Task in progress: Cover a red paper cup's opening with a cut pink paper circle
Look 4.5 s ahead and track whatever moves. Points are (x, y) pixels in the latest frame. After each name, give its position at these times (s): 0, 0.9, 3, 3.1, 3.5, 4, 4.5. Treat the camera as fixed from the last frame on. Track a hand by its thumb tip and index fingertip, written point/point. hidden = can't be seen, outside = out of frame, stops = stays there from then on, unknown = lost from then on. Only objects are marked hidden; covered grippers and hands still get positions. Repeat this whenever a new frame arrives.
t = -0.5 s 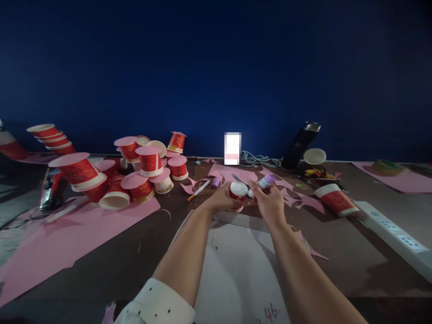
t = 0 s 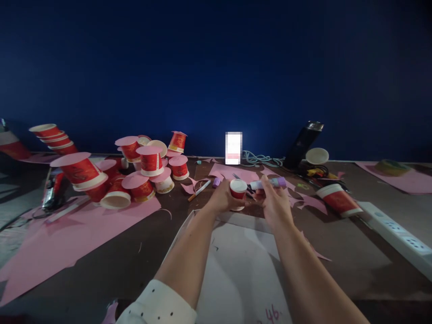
purple glue stick: (268, 184) (263, 182) (267, 182) (267, 182) (263, 183) (259, 183) (265, 183)
left hand: (249, 205)/(244, 193) (250, 202)/(245, 192) (245, 202)/(238, 182) (244, 202)/(240, 183) (245, 203)/(242, 192) (244, 199)/(240, 192) (245, 207)/(243, 191)
right hand: (262, 177)/(262, 183) (252, 183)/(256, 186) (257, 178)/(259, 182) (256, 178)/(259, 182) (252, 182)/(254, 186) (248, 185)/(251, 187) (254, 181)/(258, 185)

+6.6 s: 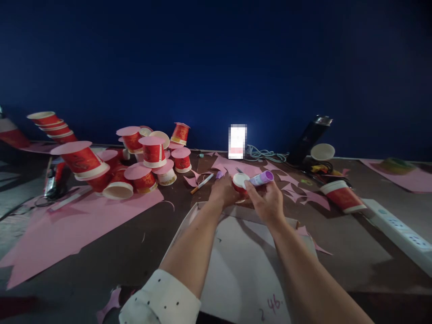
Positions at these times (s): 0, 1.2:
purple glue stick: (261, 179) (273, 176)
right hand: (249, 183)/(254, 182) (263, 173)/(265, 178)

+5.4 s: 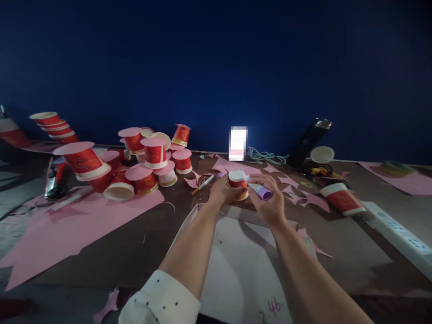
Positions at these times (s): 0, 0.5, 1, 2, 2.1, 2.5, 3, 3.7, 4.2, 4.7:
red paper cup: (238, 184) (239, 186) (240, 185) (243, 185) (244, 186) (251, 187) stops
purple glue stick: (259, 189) (261, 189) (262, 180) (276, 185) (277, 185) (273, 185) (273, 183) (270, 186) (268, 185) (275, 189)
right hand: (252, 188)/(251, 183) (252, 188)/(251, 181) (252, 182)/(256, 175) (283, 181)/(283, 183) (282, 182)/(283, 183) (279, 181)/(280, 183) (279, 181)/(284, 184) (273, 182)/(274, 183) (269, 184)/(266, 182) (272, 183)/(269, 182)

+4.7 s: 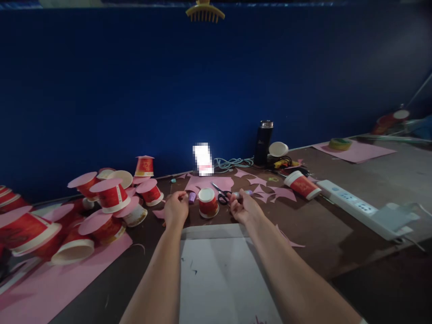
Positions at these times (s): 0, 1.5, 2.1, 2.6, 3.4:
purple glue stick: (242, 194) (230, 186) (227, 188) (228, 187) (259, 188)
purple glue stick cap: (192, 197) (209, 187) (209, 189) (212, 190) (246, 181)
left hand: (185, 195)/(185, 193) (209, 193)/(206, 184) (210, 194)/(210, 183) (213, 196)/(215, 184) (190, 192)/(187, 180)
right hand: (239, 190)/(235, 190) (219, 191)/(223, 180) (217, 194)/(220, 187) (219, 191)/(218, 188) (255, 186)/(252, 187)

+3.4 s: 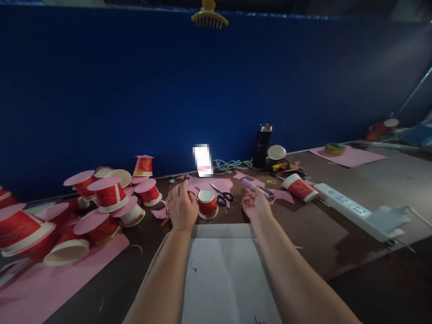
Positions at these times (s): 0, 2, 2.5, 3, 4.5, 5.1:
purple glue stick: (259, 190) (261, 176) stops
purple glue stick cap: (246, 183) (249, 173) stops
pink paper circle: hidden hidden hidden (214, 180) (214, 173) (205, 183)
left hand: (190, 193)/(187, 180) (191, 196)/(193, 187) (191, 196)/(193, 188) (192, 196)/(193, 187) (190, 194)/(192, 186) (203, 192)/(201, 189)

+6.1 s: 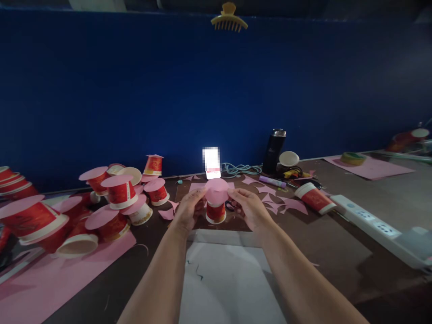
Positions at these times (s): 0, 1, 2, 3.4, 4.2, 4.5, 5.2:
pink paper circle: (217, 192) (215, 202) (217, 192) (215, 202) stops
left hand: (206, 190)/(206, 196) (215, 194)/(217, 193) (206, 186)/(205, 197) (209, 196)/(204, 202) stops
right hand: (228, 189)/(230, 197) (221, 197)/(226, 204) (227, 190)/(230, 199) (223, 197)/(226, 205) stops

